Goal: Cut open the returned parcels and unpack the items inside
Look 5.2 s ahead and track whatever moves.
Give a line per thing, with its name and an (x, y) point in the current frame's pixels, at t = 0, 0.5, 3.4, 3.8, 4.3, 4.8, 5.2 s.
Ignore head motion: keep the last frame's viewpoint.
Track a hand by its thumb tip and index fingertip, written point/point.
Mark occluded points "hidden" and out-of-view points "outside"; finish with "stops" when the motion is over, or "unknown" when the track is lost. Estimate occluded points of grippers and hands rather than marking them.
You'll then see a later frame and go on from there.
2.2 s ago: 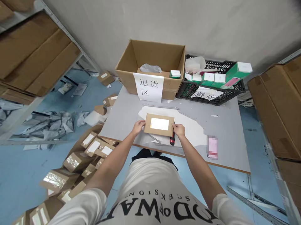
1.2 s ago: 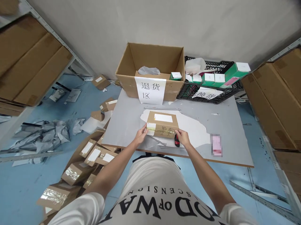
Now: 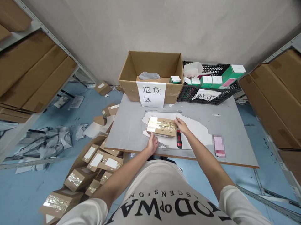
small cardboard parcel box: (162, 126) (162, 127) (160, 121) stops
red and black utility knife: (179, 137) (179, 137) (180, 136) (184, 130) stops
left hand: (150, 132)/(155, 132) (142, 124)/(149, 123) (148, 123)/(147, 120) (152, 124)/(147, 115) (154, 128)/(151, 112) stops

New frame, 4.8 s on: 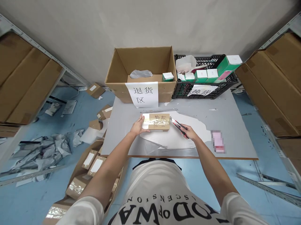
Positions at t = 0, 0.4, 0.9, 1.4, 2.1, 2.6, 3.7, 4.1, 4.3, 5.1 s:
red and black utility knife: (179, 128) (180, 129) (179, 130) (181, 134) (181, 136) (179, 137) (154, 122) (153, 121) (156, 122) (178, 126)
right hand: (180, 128)/(178, 124) (181, 130)/(179, 126) (179, 129)/(177, 126) (181, 134)/(178, 130) (181, 137)/(178, 132) (180, 138)/(177, 134) (156, 123)/(150, 118) (155, 124)/(150, 119) (158, 124)/(153, 120) (182, 128)/(177, 124)

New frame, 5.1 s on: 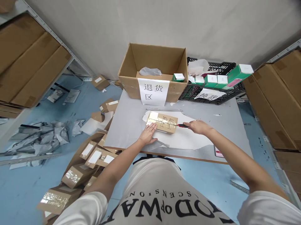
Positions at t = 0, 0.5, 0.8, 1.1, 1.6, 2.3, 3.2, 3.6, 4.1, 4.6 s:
small cardboard parcel box: (162, 122) (162, 122) (162, 122) (162, 122) (162, 124) (159, 130) (157, 123) stops
red and black utility knife: (185, 126) (188, 127) (184, 117) (169, 113) (170, 117) (163, 138) (178, 132) (177, 131) (178, 129) (179, 133)
left hand: (157, 139)/(157, 126) (157, 140)/(158, 126) (157, 137)/(158, 126) (159, 133)/(156, 130) (155, 123)/(155, 121) (158, 139)/(162, 120) (151, 132)/(159, 115) stops
right hand: (189, 128)/(184, 125) (195, 129)/(189, 124) (188, 122)/(186, 118) (174, 116)/(172, 114) (171, 120)/(171, 120) (165, 142)/(162, 138) (179, 135)/(178, 136) (179, 135)/(178, 136) (177, 130)/(177, 132) (180, 134)/(182, 137)

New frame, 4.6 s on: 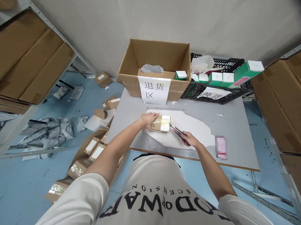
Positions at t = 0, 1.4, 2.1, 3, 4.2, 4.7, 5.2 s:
red and black utility knife: (180, 134) (190, 132) (184, 132) (177, 139) stops
left hand: (150, 130)/(159, 114) (150, 131)/(150, 121) (150, 131)/(150, 121) (154, 132)/(154, 122) (153, 140)/(155, 126) (152, 140)/(155, 126) (143, 133)/(149, 114)
right hand: (180, 135)/(182, 137) (192, 137)/(192, 134) (183, 138)/(188, 132) (160, 123)/(161, 113) (158, 118)/(155, 116) (167, 111)/(170, 108) (163, 125)/(162, 116)

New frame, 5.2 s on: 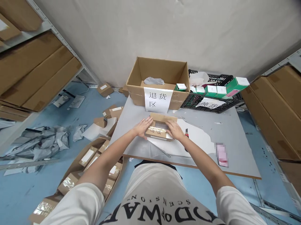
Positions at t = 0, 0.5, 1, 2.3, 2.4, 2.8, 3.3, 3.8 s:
left hand: (148, 140)/(154, 121) (147, 137)/(153, 119) (146, 135)/(153, 120) (157, 132)/(150, 118) (156, 130)/(151, 118) (146, 128)/(142, 124) (145, 127)/(136, 119) (155, 134)/(157, 130)
right hand: (167, 131)/(166, 123) (164, 139)/(163, 131) (166, 146)/(161, 139) (168, 133)/(173, 122) (170, 131)/(174, 122) (180, 130)/(181, 128) (177, 127)/(178, 120) (162, 136)/(163, 128)

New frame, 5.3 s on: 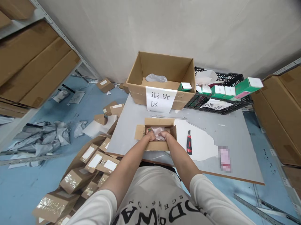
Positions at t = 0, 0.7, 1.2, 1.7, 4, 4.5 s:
small cardboard parcel box: (158, 134) (160, 133) (159, 128) (164, 129) stops
white foam wrap pouch: (158, 133) (161, 129) (176, 125) (174, 141) (92, 132) (111, 115)
orange colorful product packet: hidden hidden (169, 122) (168, 138) (188, 144) (187, 143)
left hand: (156, 139)/(154, 130) (153, 143)/(158, 139) (162, 146)/(163, 133) (168, 142)/(167, 137) (90, 132)/(93, 127) (94, 122)/(106, 120)
right hand: (157, 135)/(159, 134) (162, 128)/(162, 127) (180, 127)/(180, 124) (177, 149)/(174, 142) (194, 147)/(193, 145) (192, 147)/(192, 145)

